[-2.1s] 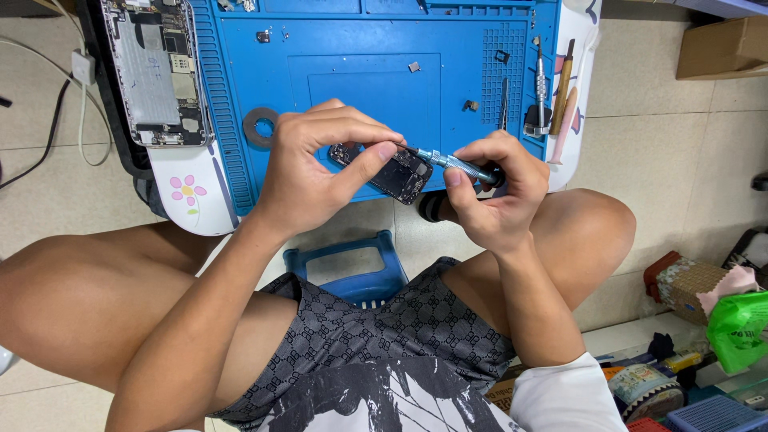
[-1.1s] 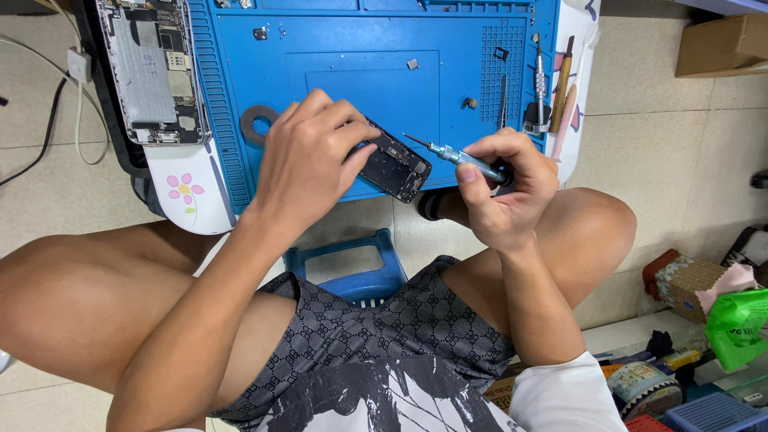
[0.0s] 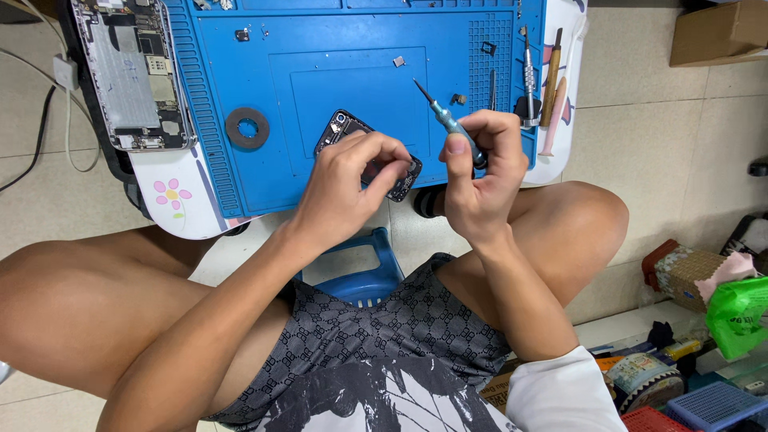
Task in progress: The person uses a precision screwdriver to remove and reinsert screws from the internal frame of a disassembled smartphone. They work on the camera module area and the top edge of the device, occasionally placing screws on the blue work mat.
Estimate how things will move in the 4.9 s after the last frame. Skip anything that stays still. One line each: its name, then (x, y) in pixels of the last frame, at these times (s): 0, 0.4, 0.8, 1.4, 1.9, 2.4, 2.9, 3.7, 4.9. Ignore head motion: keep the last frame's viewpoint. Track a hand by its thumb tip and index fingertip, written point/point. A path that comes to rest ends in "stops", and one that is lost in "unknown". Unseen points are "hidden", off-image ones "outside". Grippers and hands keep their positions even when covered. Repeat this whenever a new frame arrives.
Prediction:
blue precision screwdriver: (454, 127) (418, 121) (432, 113) (426, 122) (472, 135) (502, 155) (482, 156) (475, 148) (472, 147)
left hand: (402, 161)/(408, 162) (403, 170)/(408, 167) (414, 178)/(416, 161) (413, 175)/(422, 172) (385, 144)/(395, 145) (388, 162)/(398, 161) (394, 170)/(405, 175) stops
right hand: (457, 132)/(459, 125) (423, 125)/(430, 119) (431, 116)/(439, 107) (428, 128)/(438, 118) (467, 137)/(477, 128) (512, 154)/(503, 146) (473, 150)/(477, 149) (469, 138)/(469, 143) (462, 140)/(467, 144)

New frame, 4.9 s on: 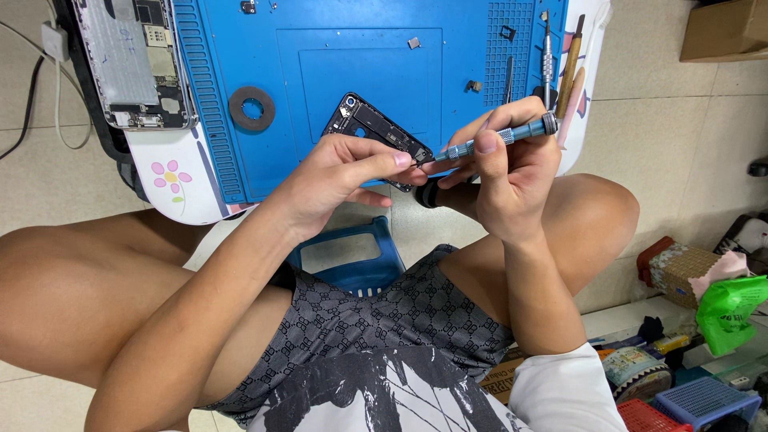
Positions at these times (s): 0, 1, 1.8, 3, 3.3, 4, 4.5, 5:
blue precision screwdriver: (494, 139) (485, 152) (420, 159) (423, 174) (422, 172) (411, 166) stops
tiny metal bracket: (414, 162) (410, 145) hidden (397, 132) (398, 135) (392, 132) (387, 124) (385, 126)
left hand: (409, 160)/(419, 165) (403, 142)/(418, 147) (370, 123)/(372, 128) (391, 141)/(398, 126) (395, 143)/(399, 129) (385, 134)/(388, 121) (381, 127)/(386, 115) (372, 126)/(382, 116)
right hand: (485, 131)/(488, 135) (471, 148)/(482, 142) (412, 160)/(413, 129) (408, 166)/(400, 134) (407, 170)/(402, 137) (399, 159)/(395, 128) stops

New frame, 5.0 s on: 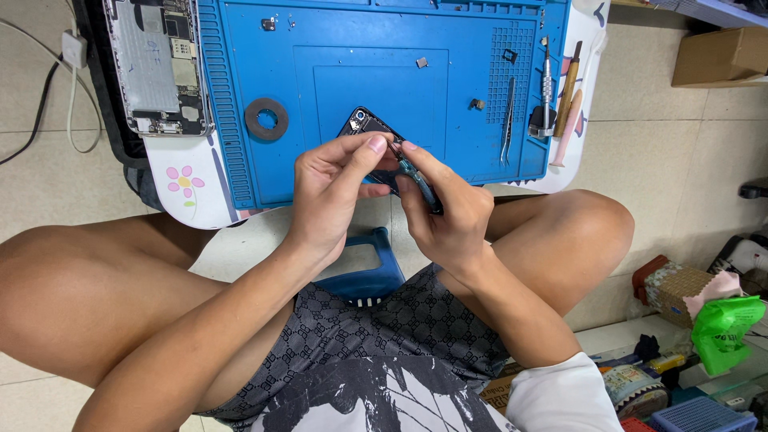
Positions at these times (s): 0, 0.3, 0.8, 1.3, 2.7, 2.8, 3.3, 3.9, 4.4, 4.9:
blue precision screwdriver: (415, 176) (411, 178) (415, 180) (417, 184) (415, 178) (415, 178) (428, 164) (439, 165) (456, 153) (430, 180)
tiny metal bracket: (394, 142) hidden hidden hidden (389, 145) (390, 145) (379, 131) (403, 146) (399, 147) (396, 147)
left hand: (382, 141)/(391, 133) (376, 142)/(383, 133) (381, 143)/(387, 135) (386, 147)/(388, 134) (379, 142)/(386, 132) (379, 141)/(386, 132) (364, 127)/(375, 121) (392, 144)/(403, 142) (391, 147)/(405, 144) (377, 141)/(396, 133)
right hand: (404, 170)/(399, 145) (393, 166)/(387, 146) (399, 167)/(390, 141) (401, 169)/(388, 144) (404, 170)/(402, 158) (407, 171)/(404, 158) (424, 160)/(419, 146) (411, 153)/(409, 146) (443, 147)/(447, 131) (423, 175)/(425, 171)

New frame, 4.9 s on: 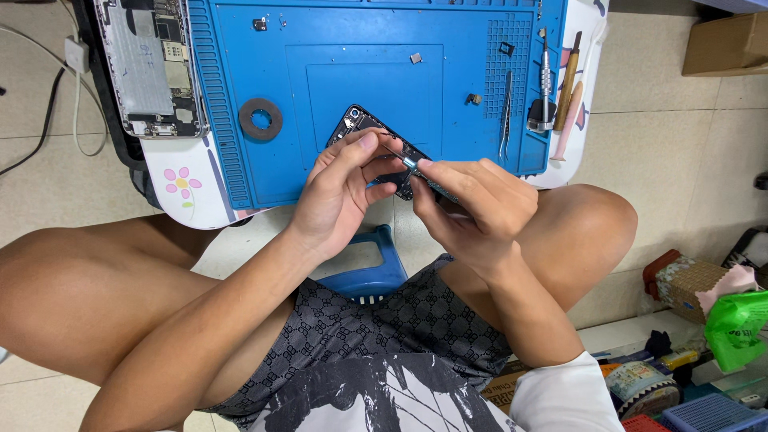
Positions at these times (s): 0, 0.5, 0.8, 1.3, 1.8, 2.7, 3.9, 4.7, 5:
blue precision screwdriver: (422, 175) (424, 177) (423, 176) (422, 176) (404, 170) (398, 166) (415, 152) (427, 157) (448, 160)
black smartphone frame: (378, 150) (378, 150) (378, 150) (378, 150) (378, 150) (378, 150) (378, 150) (388, 154) (395, 148)
left hand: (371, 137)/(390, 129) (372, 146)/(388, 135) (374, 147)/(390, 136) (378, 144)/(388, 136) (383, 144)/(390, 138) (378, 144)/(381, 138) (348, 136)/(338, 113) (358, 138)/(350, 113) (363, 128)/(364, 93)
right hand: (415, 170)/(416, 166) (420, 173)/(418, 171) (420, 172)/(418, 169) (416, 172)/(413, 160) (407, 169)/(397, 156) (399, 168)/(389, 162) (417, 152)/(406, 147) (431, 158)/(421, 153) (438, 159)/(444, 145)

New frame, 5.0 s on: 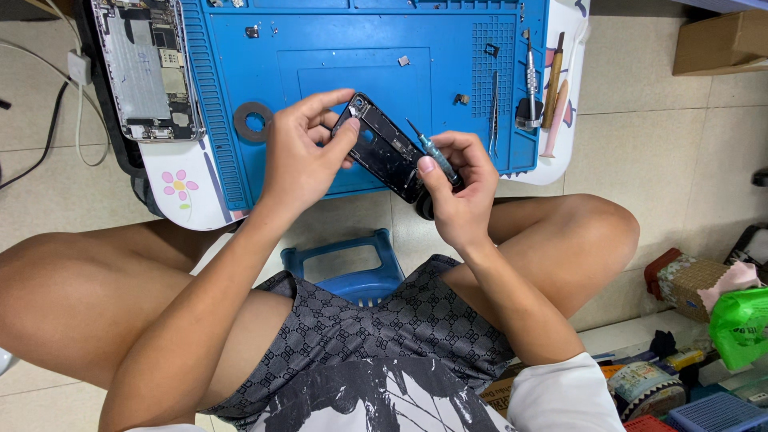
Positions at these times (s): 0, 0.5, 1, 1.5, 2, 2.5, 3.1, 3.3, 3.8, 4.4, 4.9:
blue precision screwdriver: (436, 156) (469, 123) (462, 119) (456, 117) (451, 114) (431, 118) (432, 118) (431, 118) (422, 124) (401, 122) (396, 121)
black smartphone frame: (384, 146) (371, 132) (371, 136) (365, 134) (359, 126) (349, 129) (349, 129) (349, 129) (359, 135) stops
left hand: (352, 128)/(353, 94) (342, 111)/(340, 79) (340, 114)/(330, 94) (388, 145)/(388, 150) (388, 128)/(379, 131) (369, 138)/(364, 144) (380, 141)/(376, 143) (380, 142)/(376, 139) (367, 123)/(362, 127) (361, 122)/(353, 128) (360, 124)/(354, 128)
right hand: (425, 156)/(431, 142) (465, 131)/(470, 124) (458, 126)/(461, 118) (452, 119)/(452, 108) (449, 118)/(447, 108) (426, 118)/(425, 110) (426, 117)/(425, 108) (426, 118)/(425, 109) (394, 128)/(395, 119) (377, 131)/(371, 127) (373, 130)/(371, 127)

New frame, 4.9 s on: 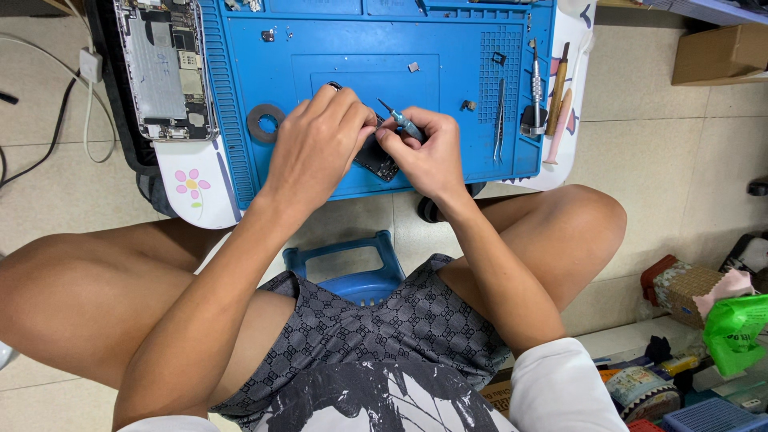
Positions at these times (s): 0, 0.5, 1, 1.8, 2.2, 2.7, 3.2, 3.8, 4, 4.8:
blue precision screwdriver: (404, 124) (409, 121) (404, 122) (413, 116) (425, 107) (426, 113) (437, 105) (425, 112) (413, 116) (406, 121)
black smartphone frame: (366, 142) (369, 141) (366, 140) (376, 138) (395, 159) (402, 175) (397, 174) (385, 171) stops
tiny metal bracket: hidden (376, 120) hidden hidden hidden hidden (403, 115) hidden hidden hidden
left hand: (370, 126)/(364, 130) (366, 120)/(364, 123) (366, 120)/(360, 114) (353, 109)/(349, 95) (371, 120)/(376, 102) (375, 132)/(380, 115) (379, 135)/(399, 125) (366, 125)/(378, 111) (368, 130)/(376, 110) (370, 134)/(379, 112)
right hand: (382, 132)/(380, 129) (384, 131)/(381, 123) (380, 130)/(378, 126) (386, 123)/(388, 120) (397, 114)/(398, 112) (397, 123)/(401, 129) (409, 117)/(419, 132) (398, 124)/(402, 135) (390, 131)/(393, 135) (391, 135)/(390, 130)

